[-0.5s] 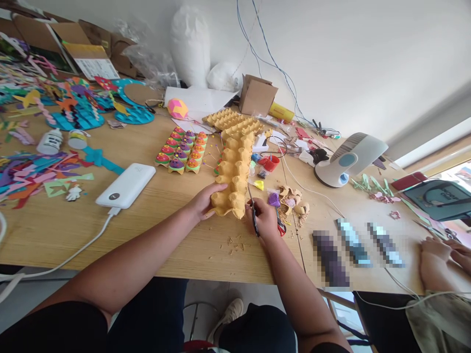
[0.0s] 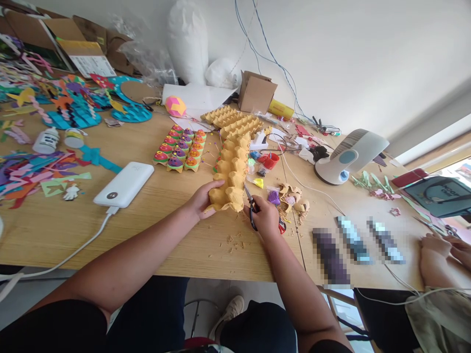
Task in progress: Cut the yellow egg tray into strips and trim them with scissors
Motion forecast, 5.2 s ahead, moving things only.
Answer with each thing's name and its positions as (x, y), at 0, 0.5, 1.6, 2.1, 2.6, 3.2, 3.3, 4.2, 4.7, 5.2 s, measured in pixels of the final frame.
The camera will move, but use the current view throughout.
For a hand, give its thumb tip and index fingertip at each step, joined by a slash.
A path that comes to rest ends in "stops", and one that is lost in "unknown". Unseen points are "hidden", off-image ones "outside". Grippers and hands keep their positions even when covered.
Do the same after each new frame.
yellow egg tray strip: (232, 173) (232, 174) (231, 173) (233, 174) (233, 174) (233, 174) (233, 173) (232, 174) (245, 177) (235, 184)
black-handled scissors: (251, 204) (252, 202) (254, 207) (252, 209) (252, 209) (252, 209) (252, 208) (256, 204) (265, 200) (260, 200)
left hand: (226, 181)/(232, 181) (228, 182)/(234, 181) (225, 181)/(231, 180) (225, 183)/(233, 182) (224, 182)/(233, 182) (226, 182)/(233, 181) (226, 182)/(234, 181) (227, 183)/(236, 179) (237, 198)/(242, 187) (228, 186)/(236, 182)
right hand: (244, 206)/(246, 200) (247, 205)/(249, 199) (240, 202)/(246, 207) (237, 207)/(244, 212) (236, 208)/(243, 212) (237, 207)/(242, 211) (237, 206)/(242, 211) (246, 198)/(247, 206) (250, 197)/(257, 194) (245, 200)/(252, 197)

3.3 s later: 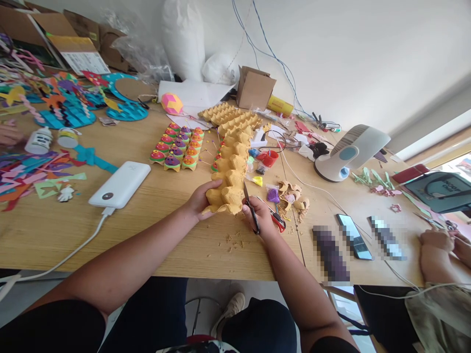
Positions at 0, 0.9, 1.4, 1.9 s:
yellow egg tray strip: (232, 172) (230, 172) (244, 175) (234, 182)
black-handled scissors: (251, 207) (255, 202) (264, 198) (260, 199)
left hand: (224, 180)/(232, 179) (225, 182)/(234, 177) (235, 196)/(240, 185) (226, 184)/(235, 180)
right hand: (235, 205)/(241, 210) (244, 197)/(246, 205) (249, 195)/(256, 192) (244, 198)/(251, 196)

